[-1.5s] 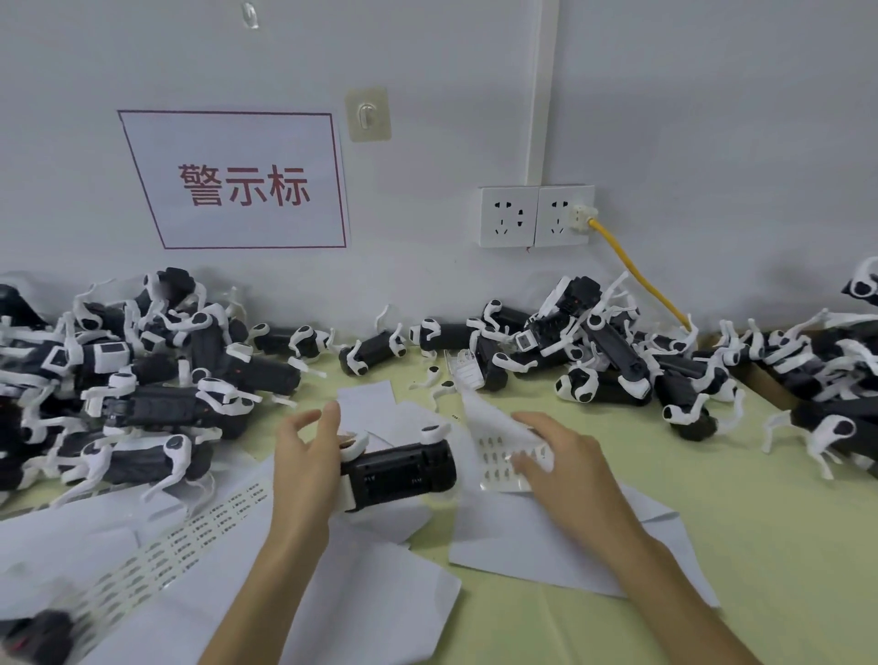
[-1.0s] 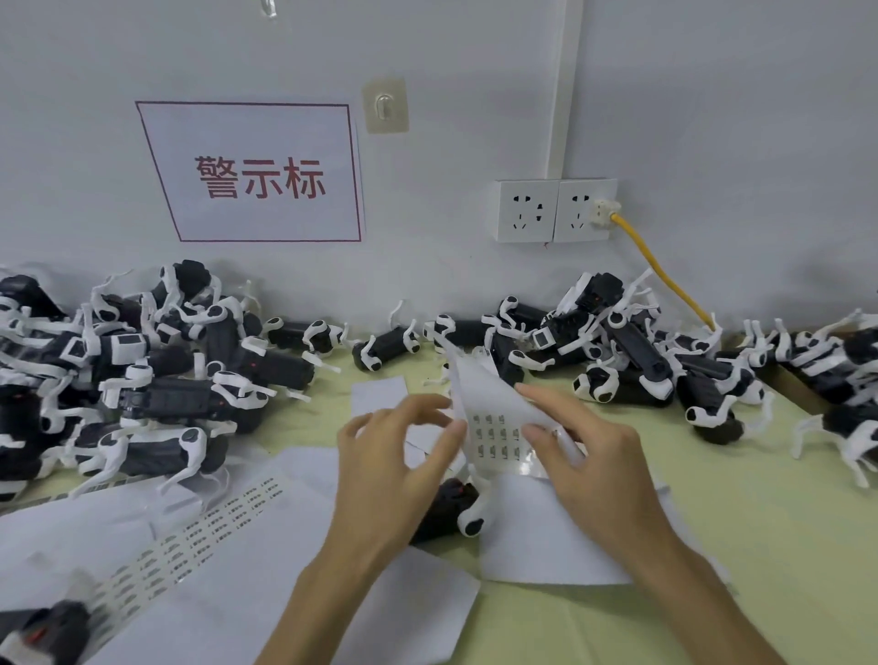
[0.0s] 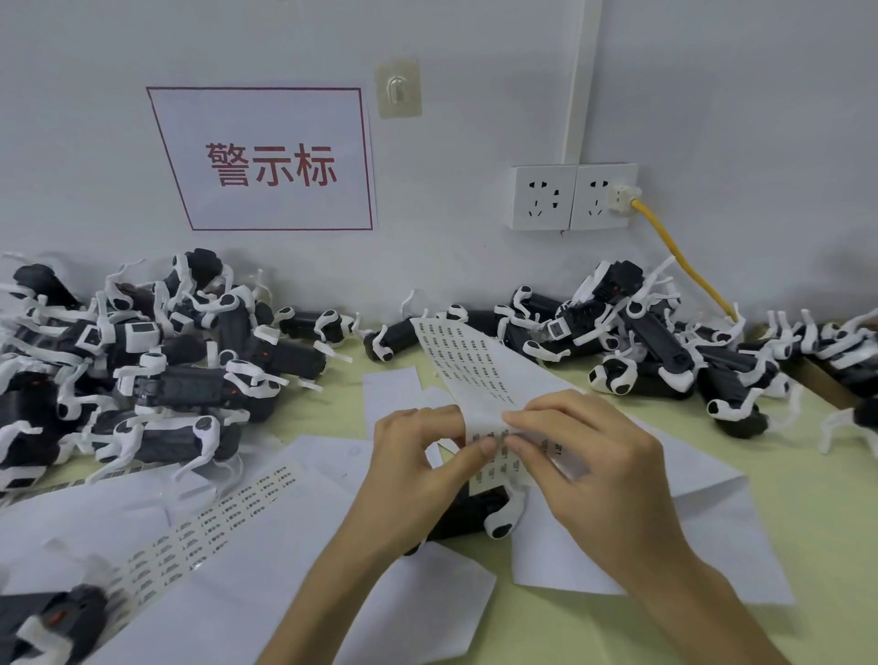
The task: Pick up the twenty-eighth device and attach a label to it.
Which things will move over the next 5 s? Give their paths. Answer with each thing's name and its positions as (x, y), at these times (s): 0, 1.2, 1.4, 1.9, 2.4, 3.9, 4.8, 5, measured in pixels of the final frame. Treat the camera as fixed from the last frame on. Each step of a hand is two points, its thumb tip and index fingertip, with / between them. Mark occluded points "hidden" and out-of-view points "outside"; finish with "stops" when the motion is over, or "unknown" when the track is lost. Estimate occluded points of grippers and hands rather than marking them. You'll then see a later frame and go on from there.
black and white robot dog toy: (466, 513) (466, 513) (466, 513) (466, 513) (466, 513) (466, 502) (454, 404) (486, 428)
partly used label sheet: (497, 404) (496, 404) (497, 404) (495, 403) (557, 497) stops
left hand: (489, 429)/(496, 440) (484, 404)/(488, 456) (482, 412)/(499, 452) (480, 404)/(478, 464) (479, 406)/(480, 410) (507, 488)/(472, 455) (485, 428)/(457, 398) (490, 465)/(470, 408)
right hand: (521, 432)/(516, 415) (507, 436)/(509, 426) (512, 434)/(513, 442) (511, 440)/(512, 446) (575, 389)/(538, 391) (547, 415)/(544, 415) (537, 400)/(541, 349) (512, 430)/(520, 363)

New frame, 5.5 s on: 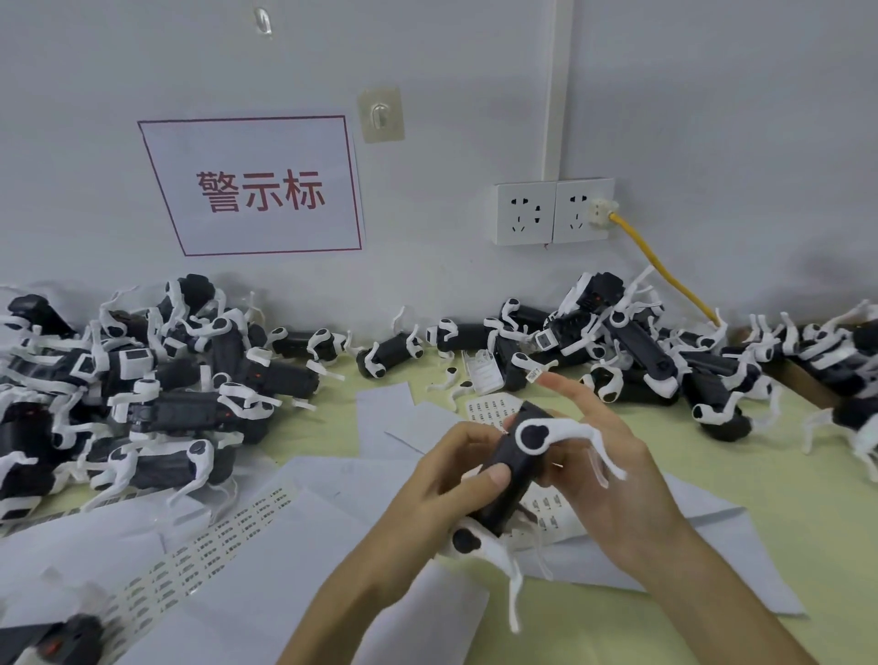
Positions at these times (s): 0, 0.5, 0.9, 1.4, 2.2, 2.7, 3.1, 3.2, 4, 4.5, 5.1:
black and white robot dog toy: (510, 473) (463, 435) (479, 436) (480, 435) (481, 437) (479, 435) (482, 442) (486, 445) (493, 456) (493, 460) (466, 466)
left hand: (511, 477)/(509, 462) (485, 452)/(488, 412) (504, 462)/(485, 395) (508, 461)/(469, 384) (505, 469)/(454, 388) (500, 471)/(459, 388) (496, 445)/(511, 411) (498, 447)/(515, 418) (521, 480)/(524, 431) (518, 481)/(528, 445) (483, 460)/(486, 446)
right hand: (553, 424)/(527, 383) (523, 421)/(519, 419) (507, 426)/(508, 433) (504, 426)/(508, 431) (506, 434)/(513, 453) (502, 446)/(509, 461) (516, 413)/(502, 441) (498, 418)/(506, 447) (501, 436)/(508, 452) (502, 433)/(529, 464) (547, 434)/(537, 385)

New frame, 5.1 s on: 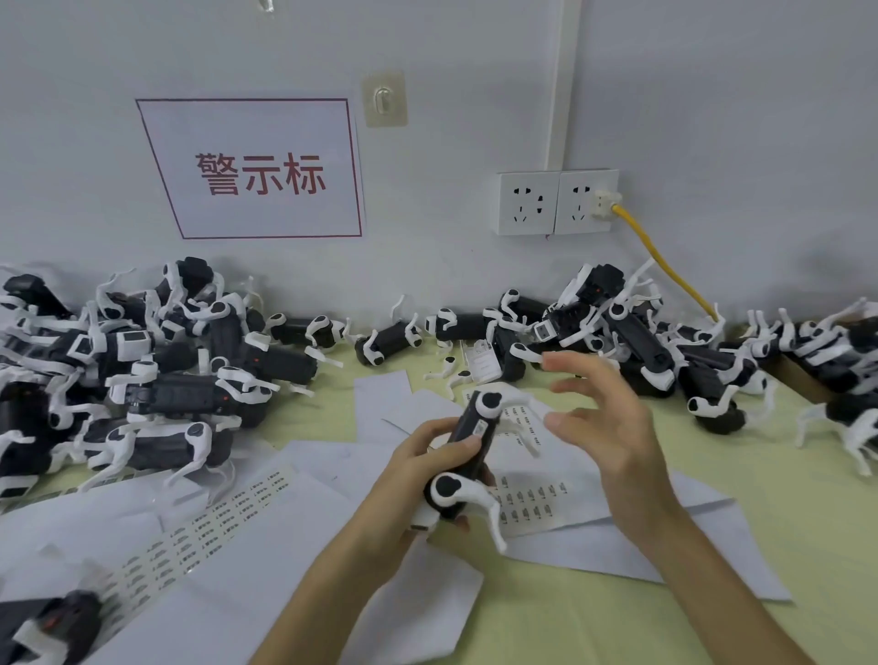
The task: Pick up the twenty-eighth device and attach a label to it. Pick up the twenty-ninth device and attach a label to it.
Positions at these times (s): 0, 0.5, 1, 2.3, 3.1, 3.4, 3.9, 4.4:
black and white robot dog toy: (464, 452) (568, 369) hidden hidden hidden hidden hidden hidden
black and white robot dog toy: (154, 450) (154, 450) (154, 450) (391, 373) (414, 432) (402, 429) (352, 432) (357, 432)
partly used label sheet: (542, 463) (542, 463) (542, 463) (533, 466) (523, 481) (501, 469) (455, 443) (459, 448)
left hand: (480, 446)/(484, 434) (397, 396)/(444, 412) (358, 396)/(375, 399) (434, 391)/(472, 415) (482, 452)/(496, 445) (478, 450)/(490, 434) (442, 434)/(447, 419) (446, 439)/(432, 418)
right hand: (545, 422)/(536, 374) (616, 382)/(601, 382) (573, 431)/(587, 395) (581, 447)/(574, 410) (554, 427)/(548, 391) (470, 516)/(472, 468) (455, 482)/(457, 450) (464, 487)/(475, 476)

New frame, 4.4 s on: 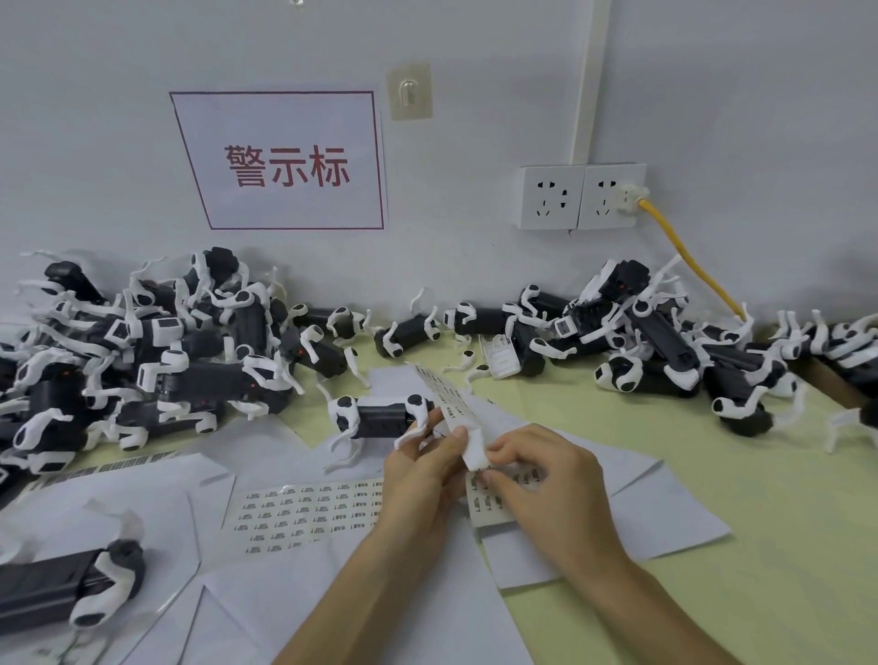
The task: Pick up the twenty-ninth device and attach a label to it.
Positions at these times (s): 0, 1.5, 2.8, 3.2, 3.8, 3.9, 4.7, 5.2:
black and white robot dog toy: (380, 420) (352, 426) (364, 425) (417, 403) (491, 398) (483, 402) (516, 427) (523, 429)
partly used label sheet: (480, 439) (526, 480) stops
glossy label sheet with white backing: (305, 516) (295, 500) (302, 488) (333, 451) (343, 497) stops
left hand: (465, 431)/(451, 409) (468, 414)/(428, 377) (459, 427)/(441, 388) (523, 469)/(519, 400) (530, 455)/(545, 459) (508, 415)/(519, 433) (534, 470)/(541, 436) (538, 465)/(543, 435)
right hand: (482, 479)/(494, 468) (528, 426)/(480, 418) (515, 442)/(514, 441) (502, 432)/(533, 361) (530, 413)/(568, 354) (520, 425)/(560, 359) (505, 439)/(550, 343) (498, 456)/(548, 341)

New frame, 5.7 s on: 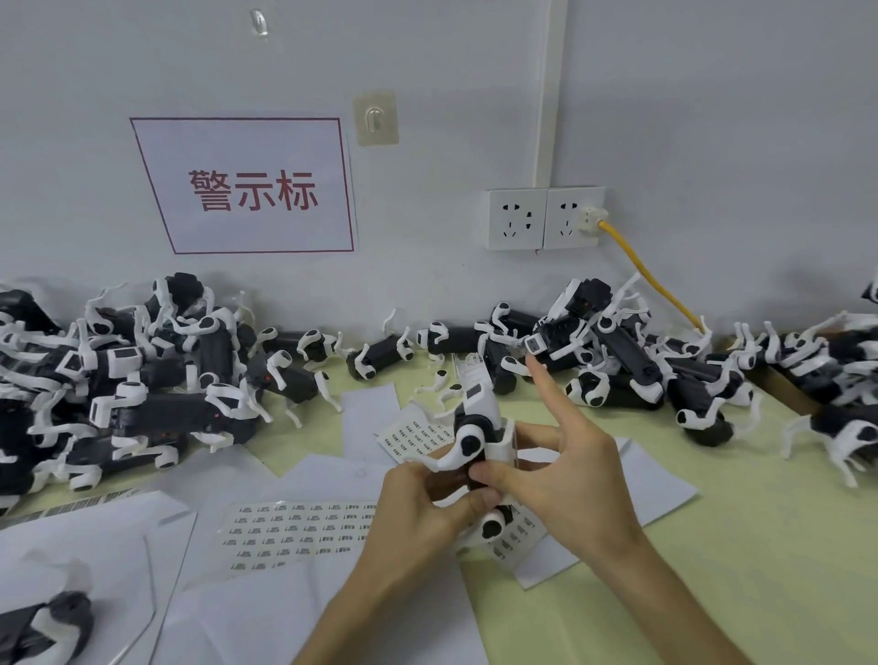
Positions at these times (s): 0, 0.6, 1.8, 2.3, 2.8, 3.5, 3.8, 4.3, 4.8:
black and white robot dog toy: (480, 450) (424, 432) (458, 456) (475, 470) stops
small white plastic cover: hidden (570, 403) hidden (582, 436) stops
left hand: (493, 485)/(499, 470) (459, 437)/(451, 424) (480, 456)/(495, 451) (508, 479)/(490, 445) (517, 486)/(490, 452) (513, 490)/(485, 450) (515, 489)/(484, 452) (513, 494)/(485, 453) (518, 489)/(490, 446)
right hand: (467, 478)/(525, 350) (568, 390)/(653, 334) (553, 400)/(540, 391) (491, 442)/(487, 446) (490, 440)/(491, 448) (489, 441)/(490, 444) (488, 439)/(492, 444) (489, 447)/(494, 457) (487, 445)/(528, 469)

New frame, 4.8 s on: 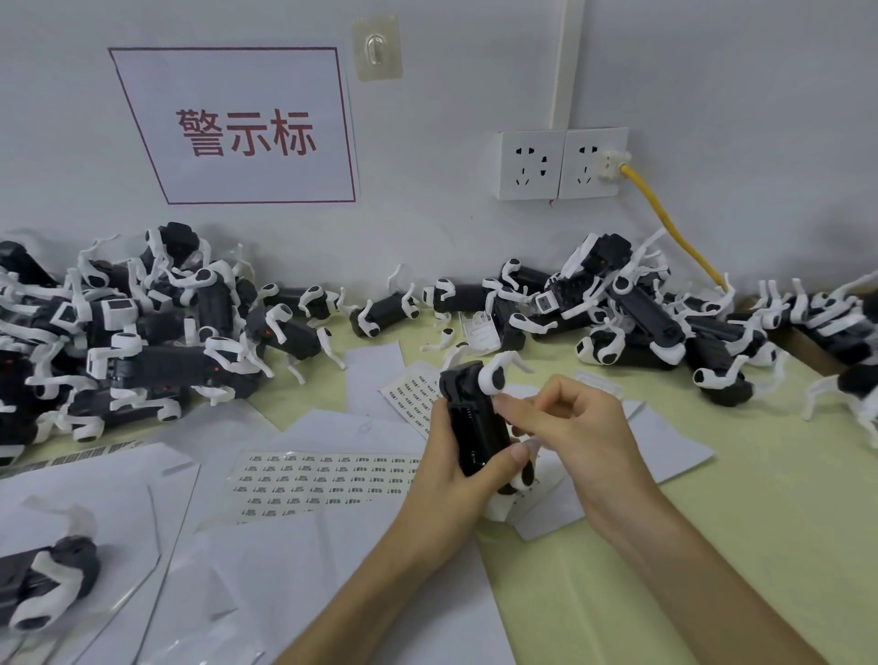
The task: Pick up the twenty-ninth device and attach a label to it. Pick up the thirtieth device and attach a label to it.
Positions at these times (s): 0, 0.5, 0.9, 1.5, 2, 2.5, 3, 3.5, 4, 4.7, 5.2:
black and white robot dog toy: (480, 428) (484, 447) (483, 449) (482, 451) (473, 445) (463, 447) (477, 520) outside hidden hidden hidden
black and white robot dog toy: (288, 333) (288, 333) (288, 333) (288, 333) (288, 333) (288, 333) (288, 333) (288, 333) (288, 333) (288, 333) (347, 354)
left hand: (526, 443)/(498, 401) (518, 461)/(518, 425) (506, 434)/(513, 432) (492, 419)/(508, 452) (486, 409)/(511, 427) (477, 417)/(502, 441) (515, 499)/(536, 525) (372, 380)/(397, 397) (262, 358)/(292, 351) (238, 356)/(272, 329) (273, 338)/(278, 374)
right hand: (494, 399)/(537, 424) (484, 421)/(501, 431) (487, 421)/(499, 434) (483, 410)/(502, 440) (476, 434)/(503, 451) (561, 401)/(582, 425) (497, 452)/(476, 461) outside/(761, 295) (558, 403)/(541, 401) (544, 413)/(526, 416) (538, 416)/(518, 419)

